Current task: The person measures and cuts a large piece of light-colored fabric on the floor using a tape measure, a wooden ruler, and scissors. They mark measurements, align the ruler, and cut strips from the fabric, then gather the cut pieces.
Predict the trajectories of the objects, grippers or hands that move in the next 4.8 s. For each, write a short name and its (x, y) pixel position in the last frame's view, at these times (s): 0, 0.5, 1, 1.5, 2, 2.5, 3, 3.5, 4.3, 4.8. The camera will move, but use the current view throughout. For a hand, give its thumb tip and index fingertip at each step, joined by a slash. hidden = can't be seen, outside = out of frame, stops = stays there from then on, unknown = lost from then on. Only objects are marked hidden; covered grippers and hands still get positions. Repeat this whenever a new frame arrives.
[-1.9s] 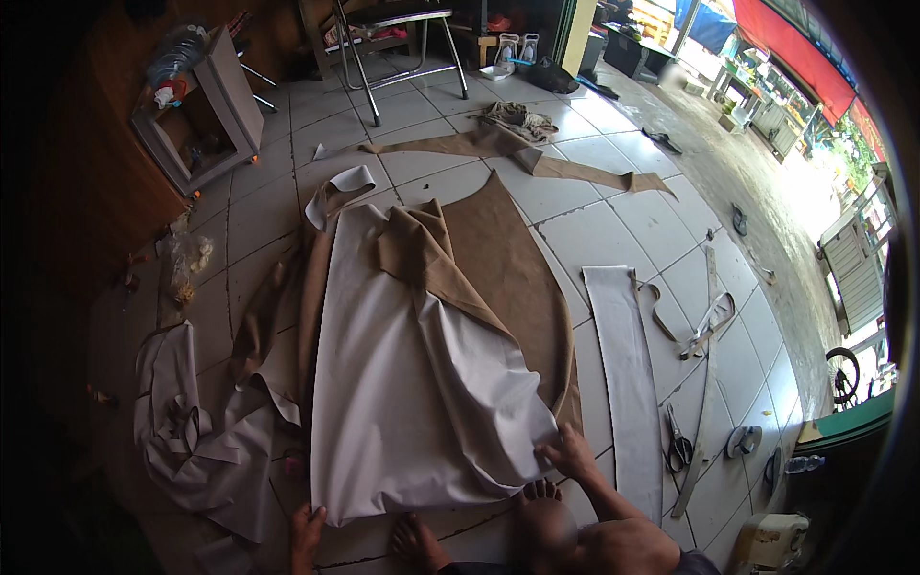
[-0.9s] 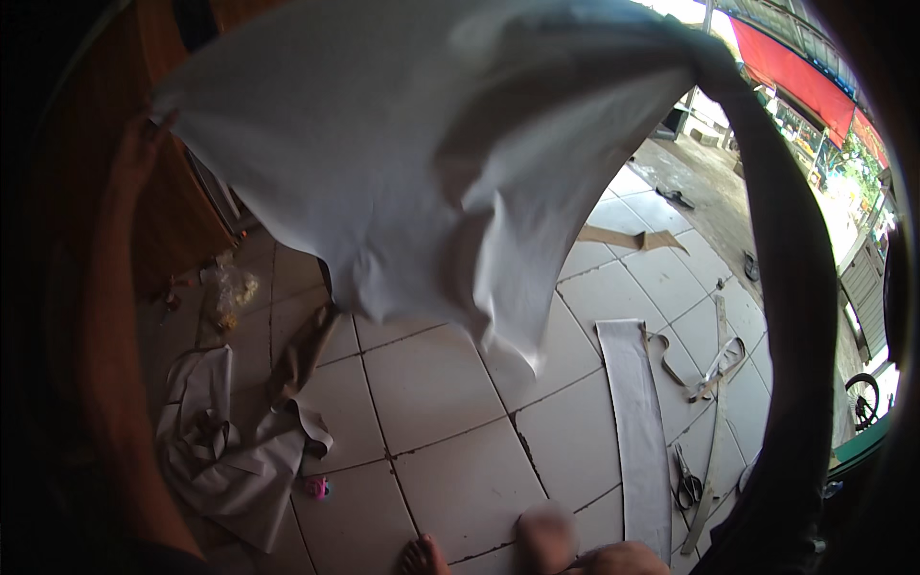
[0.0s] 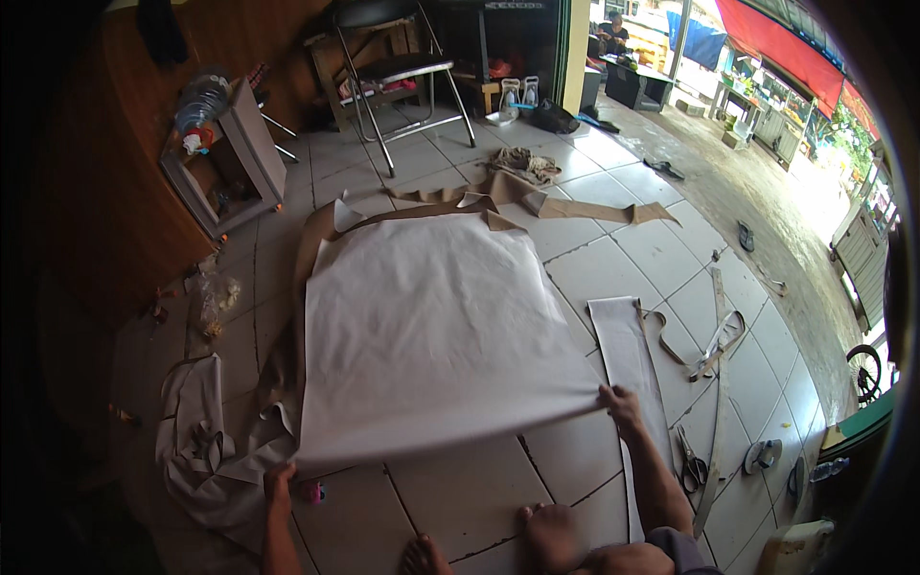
large light grey fabric sheet with brown backing: (431, 338) (459, 403) (461, 410) (457, 400) (452, 403) (439, 399) (421, 370) (416, 394) (422, 399) (429, 411)
left hand: (291, 467)/(293, 464) (311, 477)/(304, 483) (318, 400)/(302, 401) (316, 371)/(300, 362) (318, 343)/(307, 345) (285, 343)/(286, 345) (245, 346)/(246, 342) (264, 367)/(250, 355) (330, 562)/(309, 555) (318, 565)/(299, 557)
right hand: (602, 387)/(601, 399) (605, 471)/(616, 479) (608, 471)/(616, 464) (577, 333)/(578, 308) (527, 256)/(529, 258) (502, 253)/(500, 250) (525, 249)/(522, 251) (503, 285)/(504, 268) (600, 458)/(604, 466) (607, 491)/(614, 494)

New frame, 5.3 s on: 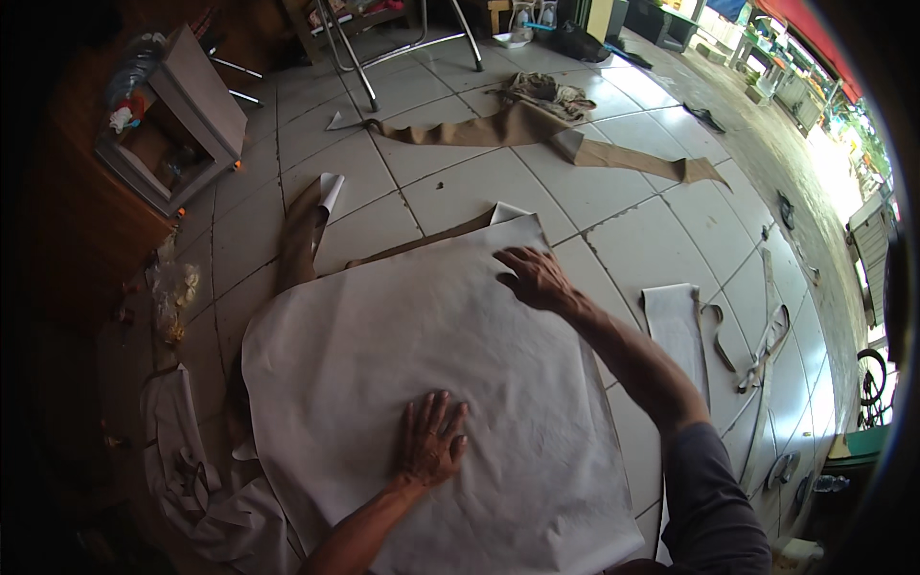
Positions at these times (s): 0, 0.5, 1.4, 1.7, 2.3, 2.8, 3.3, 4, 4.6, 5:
large light grey fabric sheet with brown backing: (431, 395) (431, 395) (423, 383) (456, 411) (456, 411) (456, 411) (438, 407) (443, 402) (446, 391) (438, 385)
left hand: (460, 445)/(461, 410) (468, 443)/(468, 410) (468, 441)/(467, 410) (459, 433)/(460, 398) (444, 414)/(438, 382) (430, 423)/(425, 392) (279, 475)/(274, 468) (283, 473)/(292, 467) (277, 469)/(285, 459) (276, 475)/(285, 466)
right hand: (505, 283)/(501, 263) (534, 221)/(531, 205) (542, 227)/(540, 213) (625, 420)/(633, 403) (573, 518)/(586, 487) (534, 442)/(548, 408) (510, 450)/(517, 418) (453, 437)/(456, 402) (441, 420)/(435, 385) (504, 284)/(518, 255)

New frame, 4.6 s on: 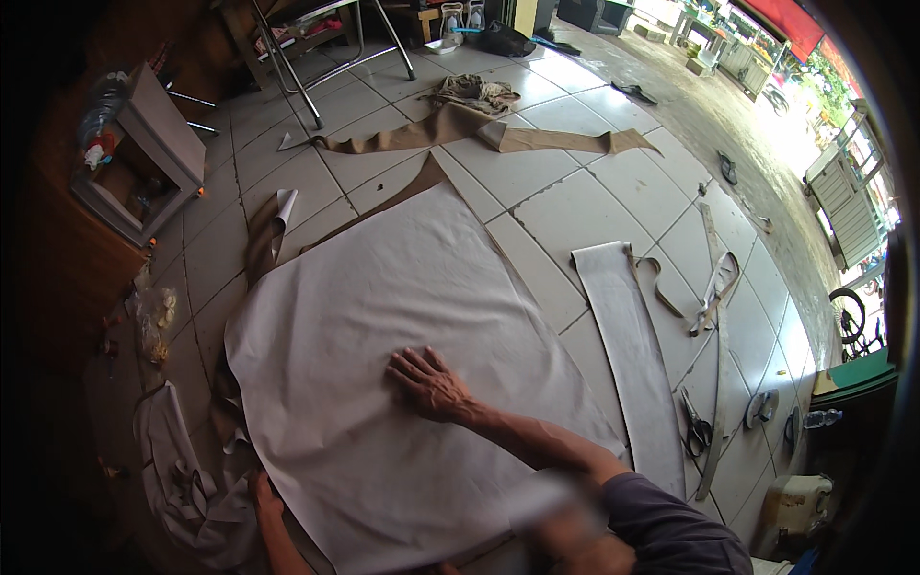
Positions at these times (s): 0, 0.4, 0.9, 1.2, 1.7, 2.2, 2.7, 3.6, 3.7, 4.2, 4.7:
large light grey fabric sheet with brown backing: (410, 374) (402, 370) (387, 367) (401, 368) stops
left hand: (266, 468)/(272, 459) (266, 474)/(273, 466) (267, 475)/(274, 471) (260, 465)/(250, 461) (328, 413)/(308, 391) (309, 413)/(294, 394) (310, 419)/(295, 397) (321, 410)/(306, 390) (320, 405)/(306, 385) (319, 413)/(304, 390) (289, 505)/(272, 497)
right hand: (404, 394)/(394, 362) (445, 265)/(454, 238) (404, 231)/(412, 207) (412, 230)/(422, 206) (458, 344)/(465, 307) (368, 433)/(358, 398) (465, 293)/(478, 265) (492, 420)/(493, 386) (507, 401)/(513, 367) (505, 412)/(512, 377) (537, 427)/(540, 399)

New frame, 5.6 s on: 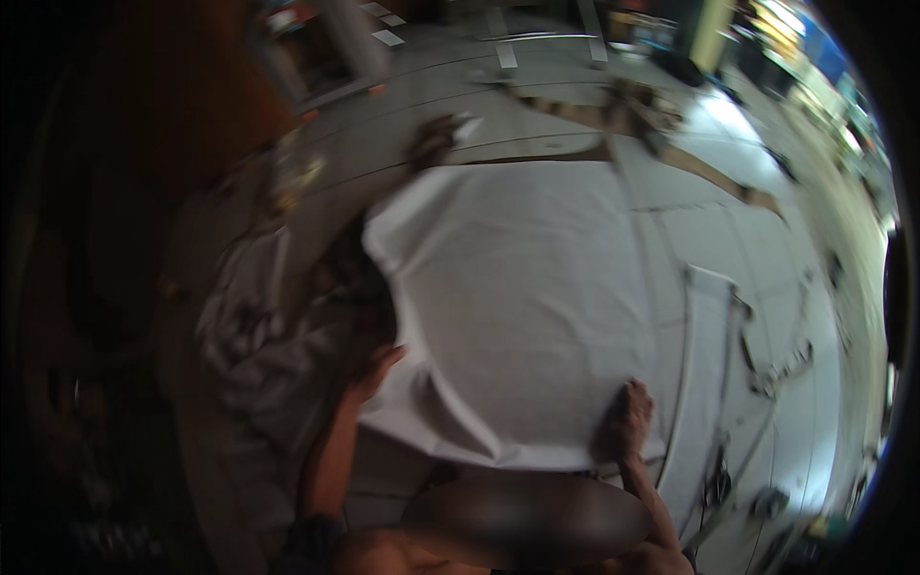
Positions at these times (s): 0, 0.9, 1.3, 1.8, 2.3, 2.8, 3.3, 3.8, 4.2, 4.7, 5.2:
pink tape measure with yellow blade: hidden (298, 274) (492, 319) (624, 433) (572, 401) (582, 399) stops
wide rectangular light grey fabric strip: (704, 374) (704, 374) (704, 374) (704, 374) (704, 374) (704, 374) (704, 374) (704, 374) (696, 403) stops
left hand: (394, 350)/(393, 345) (313, 266)/(294, 261) (496, 337)/(497, 312) (643, 441)/(627, 413) (581, 409)/(564, 403) (586, 400)/(571, 395) stops
right hand: (616, 412)/(625, 390) (600, 401)/(615, 379) (607, 401)/(620, 382) (635, 440)/(619, 436) (702, 416)/(703, 421) (705, 418)/(707, 422) (705, 418)/(708, 422) (668, 426)/(675, 424) (666, 423)/(670, 423) (680, 423)/(679, 427) (682, 423)/(682, 426)

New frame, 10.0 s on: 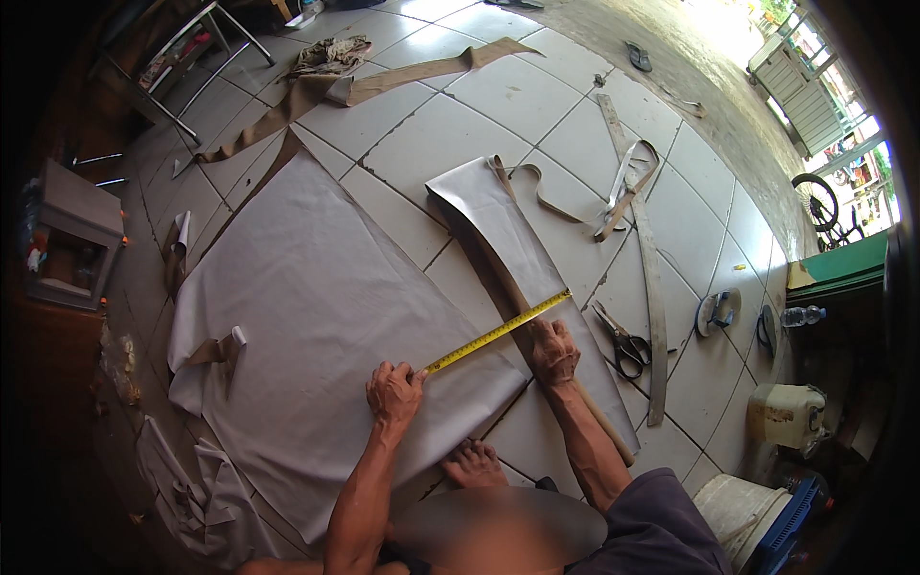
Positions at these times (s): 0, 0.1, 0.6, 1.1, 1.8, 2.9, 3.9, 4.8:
pink tape measure with yellow blade: (415, 375) (416, 375) (416, 376) (416, 375) (417, 376) (354, 436) stops
small dark marking pen: hidden hidden hidden hidden hidden (690, 363) (434, 342) (434, 347)
left hand: (423, 374)/(409, 377) (423, 374)/(409, 377) (422, 373)/(409, 377) (423, 372)/(408, 376) (425, 372)/(411, 375) (361, 434)/(351, 440) stops

